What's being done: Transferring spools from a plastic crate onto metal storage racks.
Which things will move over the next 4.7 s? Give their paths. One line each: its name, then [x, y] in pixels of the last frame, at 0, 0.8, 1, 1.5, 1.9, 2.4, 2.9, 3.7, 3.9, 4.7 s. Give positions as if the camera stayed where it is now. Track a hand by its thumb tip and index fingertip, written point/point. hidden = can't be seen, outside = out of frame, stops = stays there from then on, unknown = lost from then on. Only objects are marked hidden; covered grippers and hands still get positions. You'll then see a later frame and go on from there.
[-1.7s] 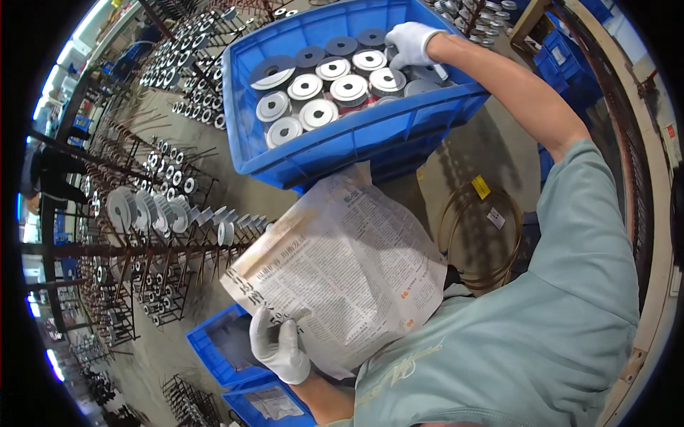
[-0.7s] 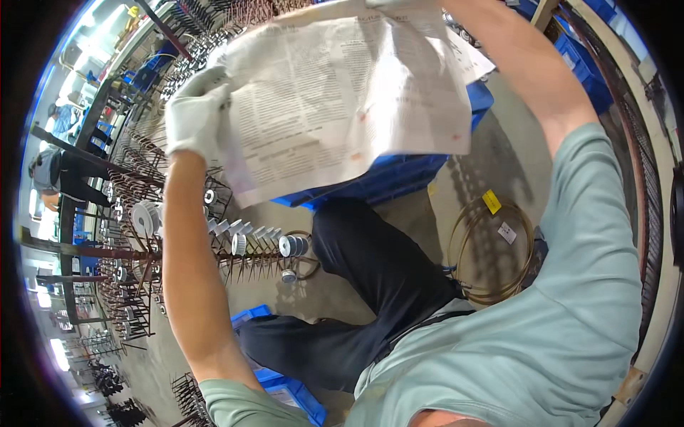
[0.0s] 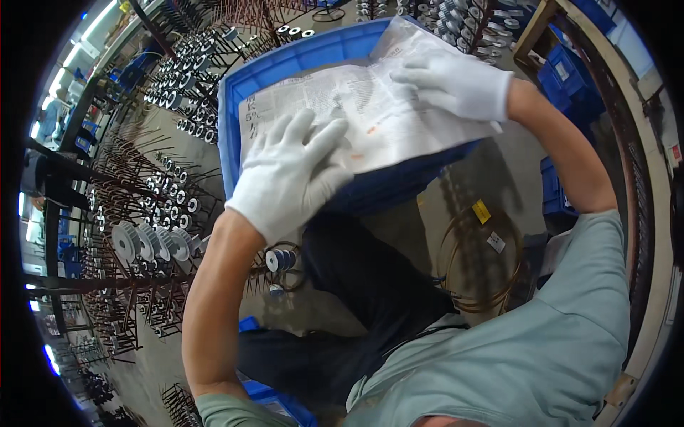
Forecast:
newspaper sheet: [363, 112] [382, 107] [379, 103] [321, 141] stops
large silver toothed spool: [126, 242] [126, 242] [126, 242] [126, 242] [126, 242] [126, 242] [151, 272] [155, 260] [162, 254] [252, 303]
rusty spiked metal rack: [150, 284] [150, 284] [150, 284] [150, 284] [175, 297] [152, 298] [144, 306] stops
left hand: [340, 168]/[333, 121] [340, 137]/[314, 120] [310, 142]/[299, 130] [158, 299]/[153, 302] [151, 270]/[159, 262] [134, 290]/[143, 281] [137, 332]/[133, 324] [162, 273]/[159, 263] [158, 280]/[157, 270] [264, 317]/[228, 294]
right hand: [428, 125]/[399, 94] [314, 110]/[289, 90] [318, 105]/[293, 87] [235, 243]/[214, 220] [218, 240]/[217, 242] [206, 294]/[193, 256] [168, 291]/[142, 247] [170, 280]/[136, 227] [184, 291]/[142, 215] [271, 336]/[223, 262]

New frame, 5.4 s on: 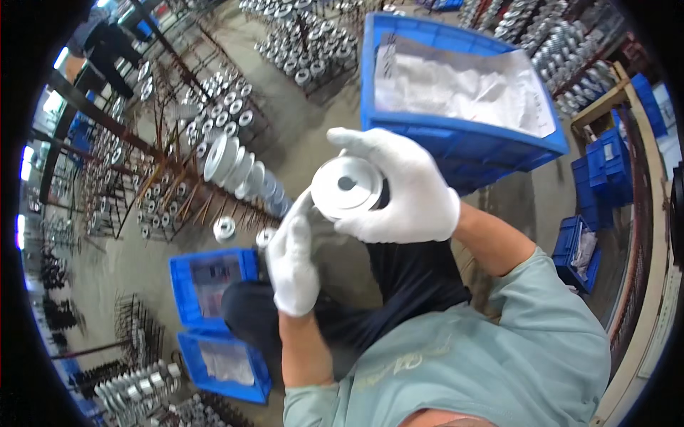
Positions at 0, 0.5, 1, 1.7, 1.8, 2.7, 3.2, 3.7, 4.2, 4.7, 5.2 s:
large silver toothed spool: [346, 188] [399, 37] [392, 48] stops
large silver toothed spool: [221, 158] [221, 158] [221, 158] [278, 110] [315, 128] [427, 52] [428, 48] [423, 54] stops
large silver toothed spool: [239, 171] [239, 171] [239, 171] [239, 171] [239, 171] [239, 171] [242, 164] [239, 170] [349, 159] [474, 73] [457, 59]
left hand: [288, 211]/[309, 191] [216, 199]/[207, 182] [231, 183]/[213, 161] [218, 163]/[222, 154] [220, 166]/[225, 155] [233, 187]/[222, 165] [244, 176]/[235, 158] [249, 178]/[241, 158] [234, 176]/[237, 163] [225, 199]/[217, 186] [239, 205]/[232, 185]
right hand: [354, 201]/[348, 121] [394, 43]/[402, 42] [381, 29]/[375, 12] [271, 156]/[258, 80] [313, 172]/[290, 71] [420, 56]/[424, 42] [426, 48]/[415, 38] [252, 177]/[250, 135] [345, 197]/[342, 95] [450, 104]/[469, 49] [444, 60]/[458, 55]

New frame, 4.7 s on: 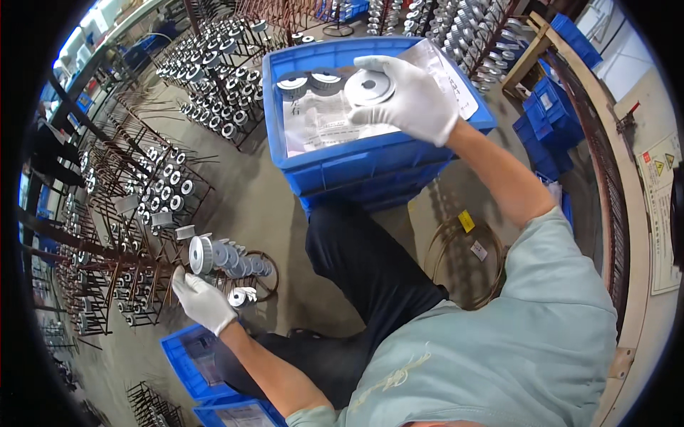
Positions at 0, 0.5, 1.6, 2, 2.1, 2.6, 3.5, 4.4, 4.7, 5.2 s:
large silver toothed spool: [369, 86] [362, 72] [357, 74] stops
large silver toothed spool: [202, 255] [202, 255] [207, 244] [250, 201] [262, 190] [389, 57] hidden hidden hidden [385, 71]
rusty spiked metal rack: [139, 259] [139, 259] [139, 259] [139, 259] [139, 259] [139, 259] [139, 259] [139, 259] [182, 282] [197, 273]
left hand: [187, 274]/[177, 263] [202, 275]/[191, 258] [217, 251]/[201, 240] [204, 247]/[200, 238] [204, 247]/[200, 237] [199, 257]/[195, 244] [224, 280]/[224, 274] [218, 301]/[219, 296] [210, 273]/[212, 264] [234, 263]/[242, 254]
right hand: [358, 123]/[363, 61] [351, 76]/[364, 66] [219, 261]/[198, 216] [245, 216]/[231, 188] [273, 182]/[248, 179] [376, 48]/[377, 54] [396, 93]/[392, 75] [259, 270]/[262, 251] [239, 264]/[238, 247] [240, 213]/[234, 212]

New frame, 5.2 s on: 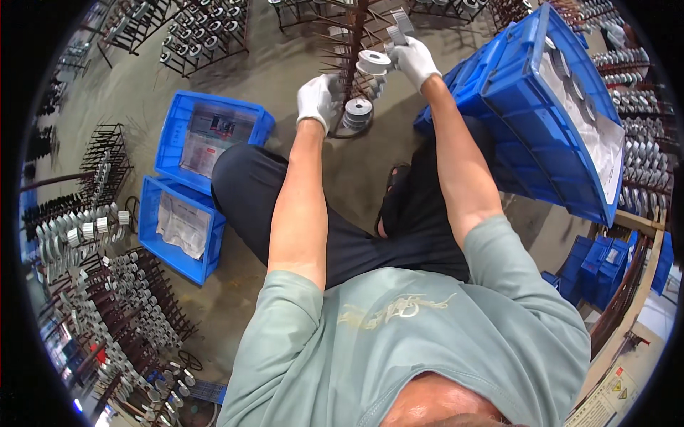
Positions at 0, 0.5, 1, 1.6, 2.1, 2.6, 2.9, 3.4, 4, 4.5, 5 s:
silver flanged spool: [359, 109] [359, 109] [377, 100] [450, 154] [608, 131] [597, 127] [601, 129] [610, 133] stops
silver flanged spool: hidden hidden hidden [370, 112] [370, 112] [370, 112] [370, 112] [372, 111] [509, 119] [614, 150] [604, 151]
rusty spiked metal rack: [355, 48] outside stops
left hand: [335, 83]/[348, 83] [354, 100]/[360, 107] [362, 102]/[358, 106] [345, 101]/[346, 104] [344, 97]/[350, 100] [344, 103]/[351, 107] [332, 107]/[339, 110] [335, 107]/[340, 110] [340, 98]/[345, 102] [348, 98]/[354, 103] [363, 103]/[366, 110]
right hand: [391, 54]/[384, 48] [408, 71]/[414, 57] [365, 103]/[379, 88] [410, 169]/[411, 133] [600, 131]/[607, 123] [589, 124]/[596, 124] [615, 126]/[620, 117] [373, 121]/[381, 108] [361, 125]/[371, 120] [607, 142]/[615, 141] [598, 152]/[604, 153]

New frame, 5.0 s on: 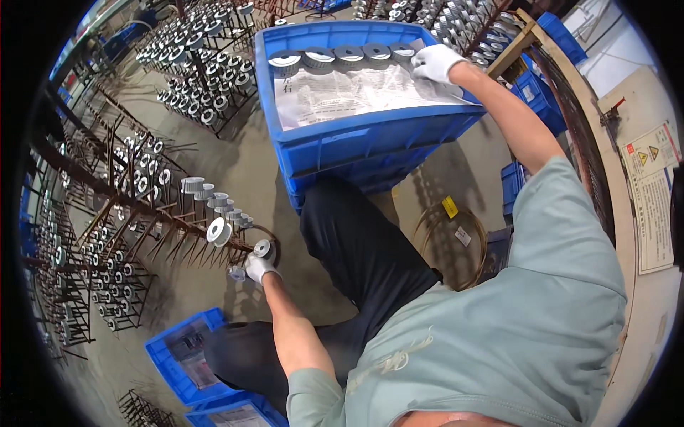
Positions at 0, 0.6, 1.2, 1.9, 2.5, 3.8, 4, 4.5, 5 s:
silver flanged spool: [420, 60] hidden hidden hidden hidden [401, 72] stops
silver flanged spool: [263, 249] [263, 249] [269, 249] [333, 252] [338, 241] [416, 90] stops
left hand: [254, 241]/[261, 241] [260, 250]/[266, 251] [270, 249]/[272, 251] [258, 252]/[262, 251] [251, 245]/[253, 243] [230, 269]/[234, 265] [246, 251]/[248, 248] [234, 262]/[240, 253] [216, 256]/[227, 247]
right hand: [418, 67]/[423, 59] [278, 250]/[277, 231] [268, 260]/[270, 245] [349, 220]/[319, 249] [364, 205]/[313, 245] [441, 43]/[436, 32] [408, 121]/[400, 106] [239, 215]/[230, 199] [254, 204]/[247, 195]

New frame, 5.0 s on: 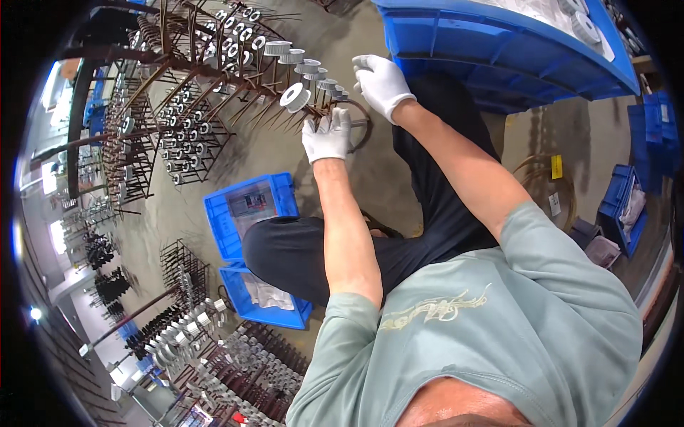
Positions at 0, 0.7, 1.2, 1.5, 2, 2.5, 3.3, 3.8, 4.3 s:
small silver toothed spool: [277, 48] [277, 48] [277, 48] [277, 48] [248, 84] [207, 61] [277, 77] [281, 135] [293, 132]
rusty spiked metal rack: [235, 81] [213, 100] [192, 97] stops
left hand: [305, 119]/[320, 113] [272, 136]/[278, 135] [268, 146]/[271, 145] [280, 134]/[269, 124] [274, 94]/[273, 84] [277, 92]/[279, 83] [275, 102]/[266, 91] [323, 132]/[311, 107] [330, 133]/[321, 115]
right hand: [361, 73]/[356, 63] [335, 92]/[332, 79] [318, 105]/[318, 75] [290, 101]/[285, 64] [276, 101]/[270, 70] [323, 57]/[291, 35] [386, 60]/[321, 41] [338, 90]/[331, 132] [336, 104]/[332, 129]

